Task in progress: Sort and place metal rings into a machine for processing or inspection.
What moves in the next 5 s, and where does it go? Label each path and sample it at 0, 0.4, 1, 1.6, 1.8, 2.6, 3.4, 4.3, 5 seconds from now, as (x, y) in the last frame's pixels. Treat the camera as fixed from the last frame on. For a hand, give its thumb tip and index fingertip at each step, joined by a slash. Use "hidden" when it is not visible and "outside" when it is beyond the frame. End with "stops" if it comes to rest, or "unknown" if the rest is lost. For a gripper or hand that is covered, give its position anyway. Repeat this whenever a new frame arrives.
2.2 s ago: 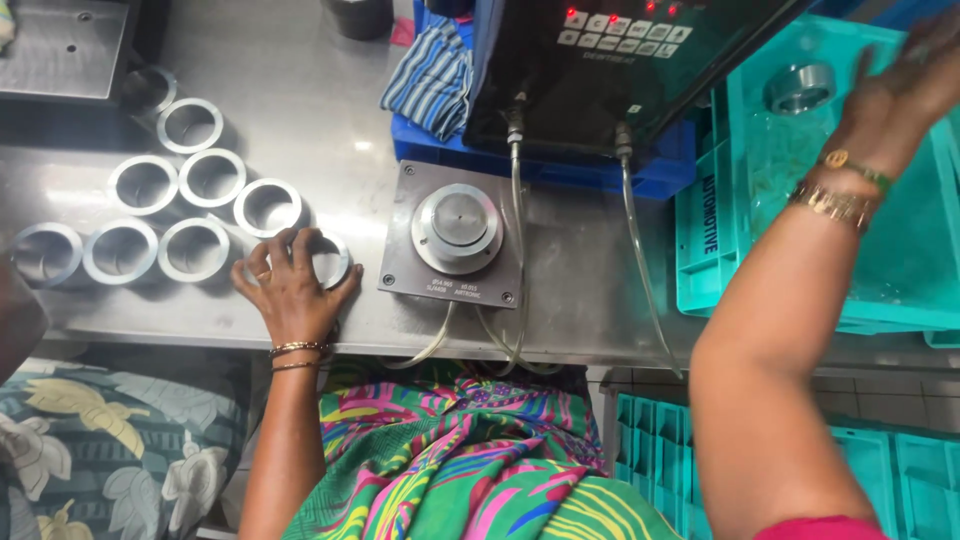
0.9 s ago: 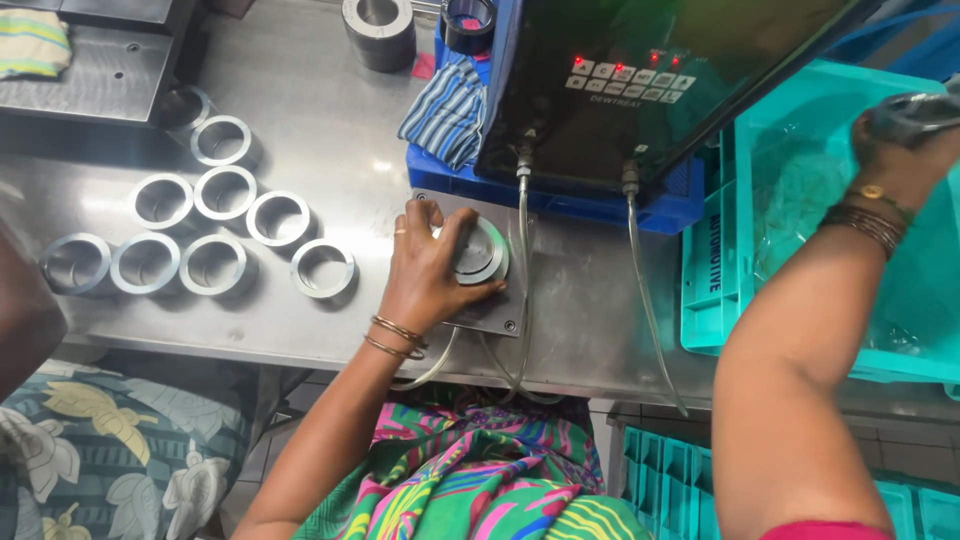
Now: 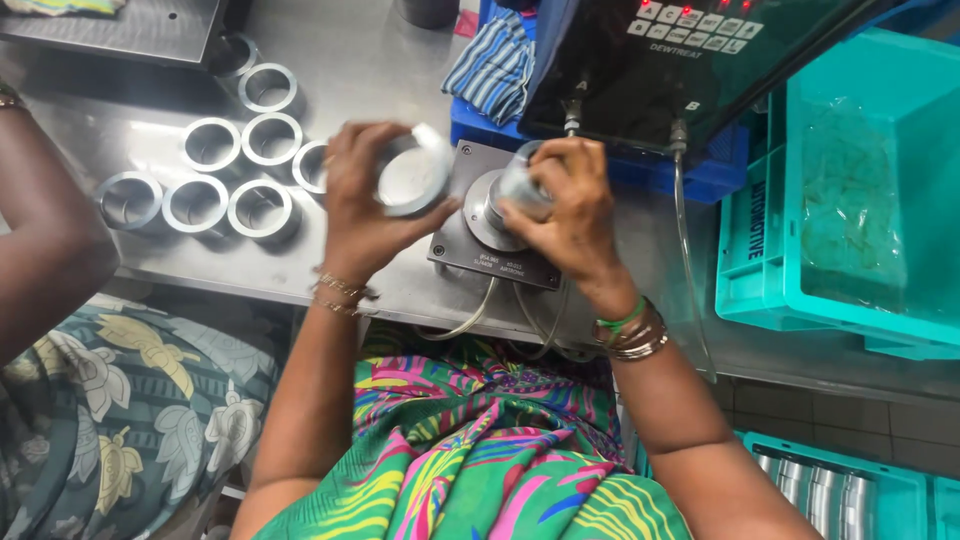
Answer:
shiny metal ring: (411, 172) (310, 254) (295, 223) stops
shiny metal ring: (523, 183) (493, 198) (520, 201) (527, 197) (524, 201) (394, 89) (349, 109) stops
blue striped cloth: (490, 67) (490, 67) (490, 67) (490, 67) (490, 67) (490, 67) (515, 52) (486, 163) (571, 133)
left hand: (458, 204)/(410, 137) (351, 262)/(302, 226) (408, 225)/(376, 176) (549, 255)/(539, 166) (534, 246)/(537, 168) (432, 111)/(395, 64) (496, 58)/(496, 54) (401, 189)/(437, 191) (392, 184)/(427, 171)
right hand: (508, 203)/(537, 182) (474, 224)/(498, 194) (746, 228)/(800, 206) (735, 233)/(798, 199) (735, 234)/(786, 205) (725, 231)/(763, 211) (670, 202)/(637, 176) (523, 169)/(525, 135) (582, 172)/(585, 173)

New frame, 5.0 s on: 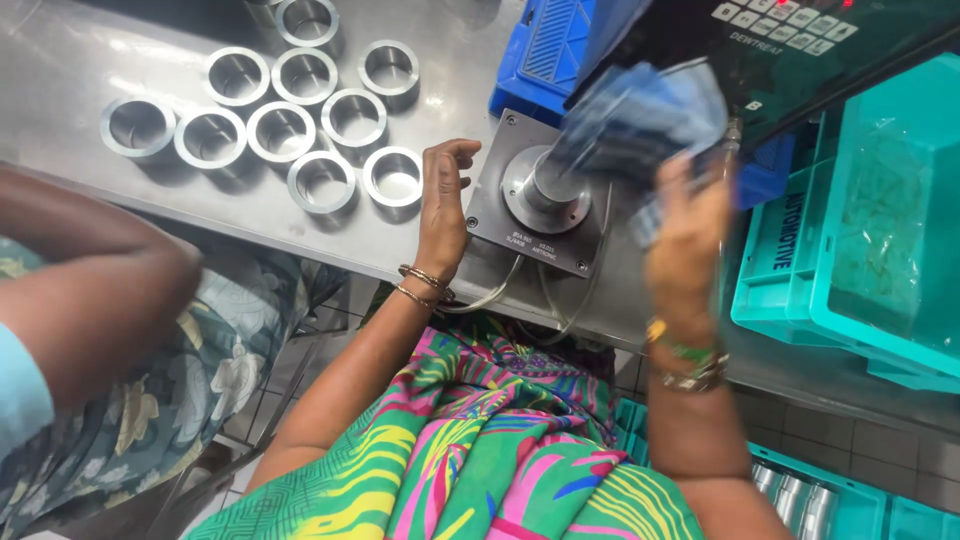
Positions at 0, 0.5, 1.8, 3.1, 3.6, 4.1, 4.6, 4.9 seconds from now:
blue striped cloth: (645, 127) (503, 130) (522, 152) (540, 28) (534, 59) stops
teal crate with plastic liner: (870, 225) (870, 225) (870, 225) (870, 225) (926, 369) outside outside outside
left hand: (445, 159)/(476, 149) (397, 162)/(430, 140) (399, 157)/(426, 147) (659, 65)/(655, 6) (670, 204)/(659, 166) (750, 332)/(743, 306) (683, 459)/(705, 438) (681, 453)/(716, 436)
right hand: (649, 169)/(647, 170) (458, 178)/(499, 143) (539, 143)/(546, 157) (894, 378)/(857, 354) outside outside outside outside

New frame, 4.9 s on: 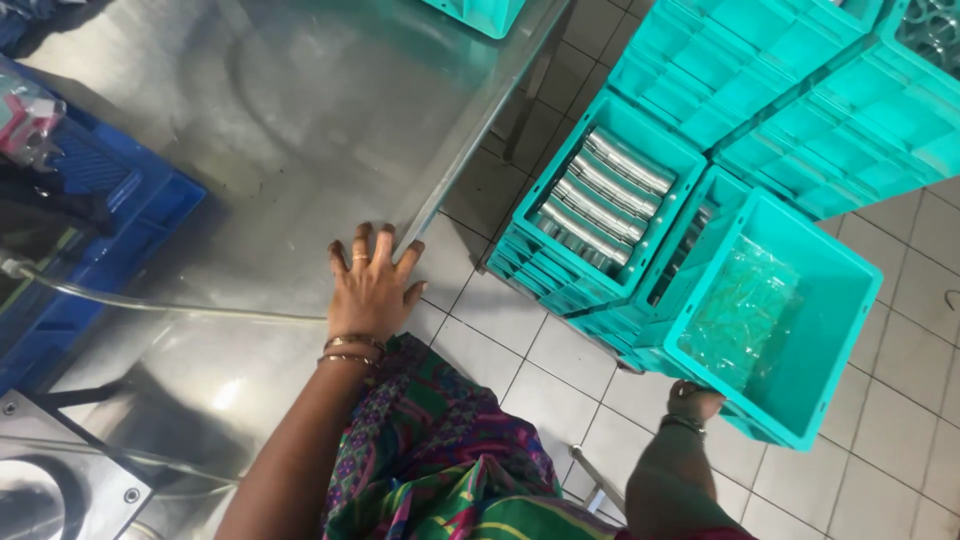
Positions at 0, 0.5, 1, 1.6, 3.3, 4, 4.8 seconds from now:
teal crate with plastic liner: (762, 315) (643, 213) (643, 213) (643, 213) hidden hidden hidden
teal crate full of metal rings: (480, 13) (480, 13) outside outside outside stops
left hand: (422, 288)/(416, 242) (412, 278)/(394, 249) (374, 254)/(368, 237) (377, 240)/(377, 227) outside outside outside
right hand: (739, 389)/(715, 377) (566, 290)/(557, 303) outside outside unknown

